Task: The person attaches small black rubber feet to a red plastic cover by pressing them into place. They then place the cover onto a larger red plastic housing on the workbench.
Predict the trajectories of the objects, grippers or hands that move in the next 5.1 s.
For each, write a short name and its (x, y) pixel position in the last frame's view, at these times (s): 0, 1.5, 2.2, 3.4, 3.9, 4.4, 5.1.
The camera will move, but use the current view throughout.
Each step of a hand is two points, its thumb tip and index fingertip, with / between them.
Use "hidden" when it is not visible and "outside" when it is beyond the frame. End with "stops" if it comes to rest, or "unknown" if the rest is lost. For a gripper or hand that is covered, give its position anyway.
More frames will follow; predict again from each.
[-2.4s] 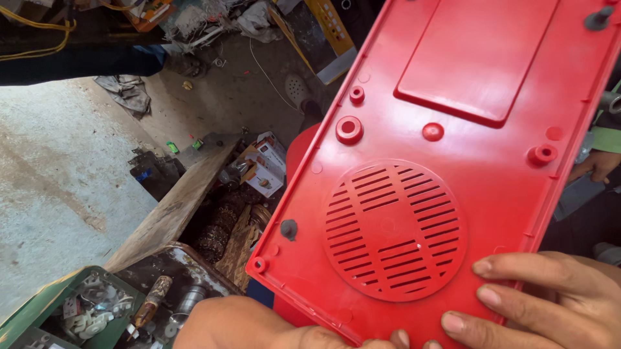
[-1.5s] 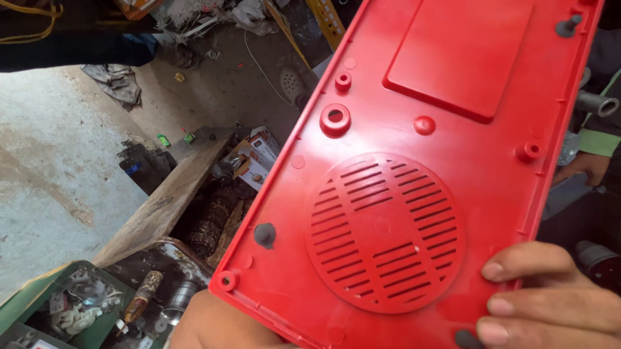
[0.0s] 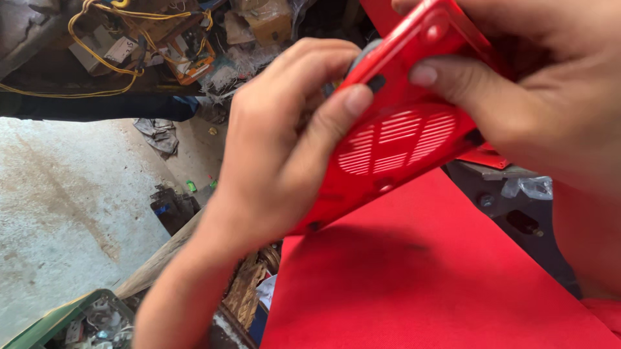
red plastic cover with round vent and rubber feet: (393, 141) (312, 192) (310, 188) (313, 184) (323, 180) (314, 181) (299, 176)
left hand: (354, 102)/(351, 79) (383, 125)/(369, 110) (389, 119)/(376, 109) (389, 130)/(395, 111) (402, 128)/(406, 107) (396, 121)/(399, 102) (363, 140)/(368, 126)
right hand: (409, 65)/(405, 14) (397, 106)/(397, 98) (413, 122)/(406, 101) (408, 119)/(406, 113) (422, 113)/(416, 107) (432, 116)/(419, 110) (415, 131)/(409, 107)

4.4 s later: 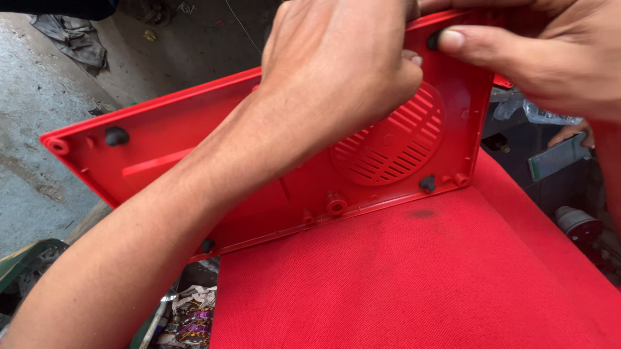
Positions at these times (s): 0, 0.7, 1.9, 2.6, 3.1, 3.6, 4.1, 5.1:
red plastic cover with round vent and rubber feet: (291, 155) (268, 161) (295, 131) (298, 139) (285, 155) (281, 167) (317, 141) (337, 120)
left hand: (405, 51)/(409, 18) (362, 96)/(370, 71) (399, 104)/(404, 70) (401, 97)/(436, 27) (380, 122)/(422, 60) (399, 131)/(415, 63) (464, 182)/(460, 71) (444, 109)/(461, 53)
right hand: (456, 35)/(434, 28) (442, 67)/(430, 25) (461, 81)/(436, 33) (441, 92)/(446, 71) (427, 121)/(440, 80) (416, 126)/(452, 97) (440, 153)/(451, 108) (432, 125)/(442, 87)

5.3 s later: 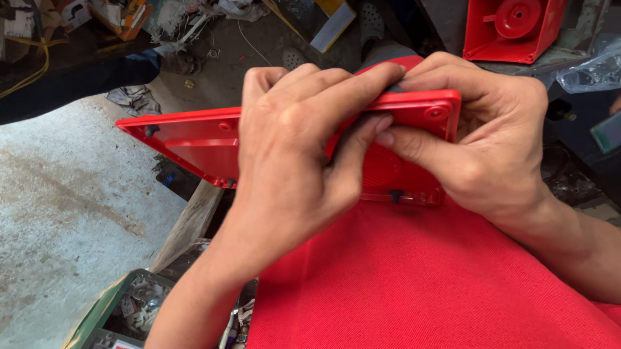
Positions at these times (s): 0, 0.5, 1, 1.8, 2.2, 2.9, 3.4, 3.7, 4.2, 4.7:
red plastic cover with round vent and rubber feet: (291, 147) (286, 147) (282, 137) (277, 137) (271, 152) (278, 177) (274, 166) (266, 164) (271, 158) (275, 154)
left hand: (375, 124)/(394, 65) (382, 132)/(397, 70) (365, 124)/(354, 91) (351, 137)/(351, 103) (335, 160)/(337, 99) (338, 145)/(326, 139) (358, 117)/(376, 84) (366, 112)/(371, 89) (353, 112)/(360, 99) (372, 107)/(366, 91)
right hand: (386, 133)/(389, 105) (387, 138)/(394, 106) (379, 139)/(387, 100) (370, 144)/(382, 114) (377, 152)/(382, 110) (374, 149)/(382, 108) (390, 119)/(389, 85) (400, 115)/(402, 81) (401, 123)/(407, 78) (423, 105)/(413, 70)

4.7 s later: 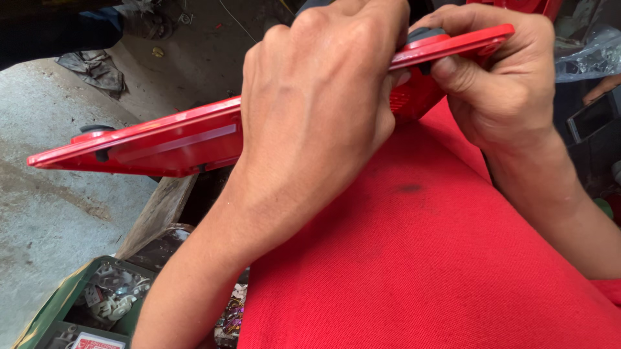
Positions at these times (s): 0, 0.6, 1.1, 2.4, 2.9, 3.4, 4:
red plastic cover with round vent and rubber feet: (277, 116) (308, 120) (290, 152) (301, 137) (305, 127) (288, 137) (211, 30)
left hand: (386, 60)/(382, 39) (404, 88)/(415, 34) (364, 104)/(374, 53) (364, 103)/(376, 53) (377, 60)/(382, 27) (366, 101)/(368, 70) (334, 114)/(329, 94)
right hand: (436, 64)/(427, 27) (451, 69)/(446, 28) (430, 99)/(411, 74) (410, 111)/(413, 77) (411, 82)/(416, 43) (424, 92)/(434, 55) (407, 149)/(417, 118)

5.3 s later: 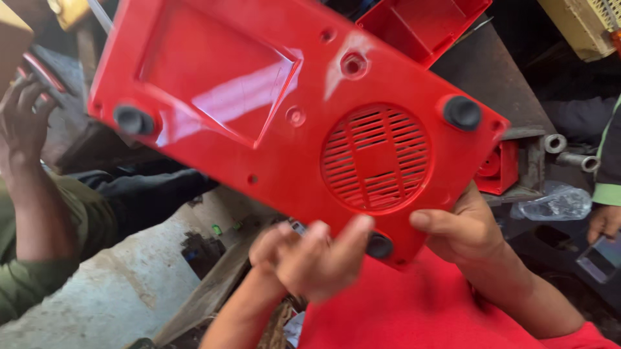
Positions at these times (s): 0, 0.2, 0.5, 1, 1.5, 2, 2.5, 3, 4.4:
red plastic cover with round vent and rubber feet: (296, 111) (326, 93) (341, 86) (342, 90) (353, 77) (339, 94) (345, 95) (333, 124) (476, 129)
left hand: (350, 223)/(345, 233) (316, 212)/(270, 178) (358, 202)/(356, 169) (353, 220)/(354, 184) (366, 214)/(365, 180) (375, 206)/(363, 172) (373, 205)/(340, 150) (343, 204)/(308, 134) (377, 141)/(386, 135)
right hand: (421, 219)/(406, 168) (404, 217)/(404, 174) (407, 212)/(409, 180) (412, 218)/(424, 173) (412, 205)/(418, 156) (398, 199)/(402, 162) (398, 195)/(398, 167) (400, 194)/(397, 169) unknown

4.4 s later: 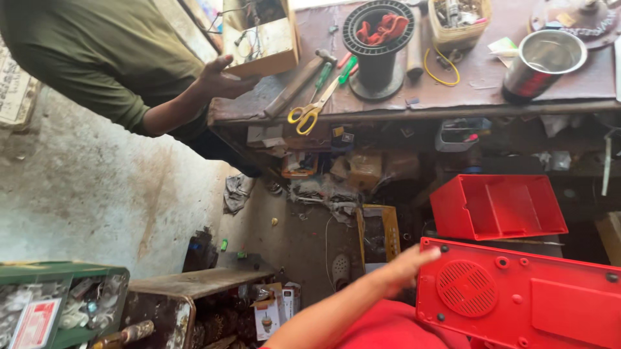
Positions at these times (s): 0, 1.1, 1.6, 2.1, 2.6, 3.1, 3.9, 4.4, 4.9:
red plastic cover with round vent and rubber feet: (519, 299) (478, 266) (468, 268) (447, 241) (414, 243) (417, 244) (421, 244) (423, 245) (415, 251)
left hand: (439, 251)/(445, 253) (402, 226)/(408, 218) (401, 244)/(401, 232) (363, 238)/(337, 199) (327, 261)/(313, 241) (328, 262)/(314, 247) (341, 261)/(325, 247) (343, 255)/(334, 242) (343, 250)/(337, 237)

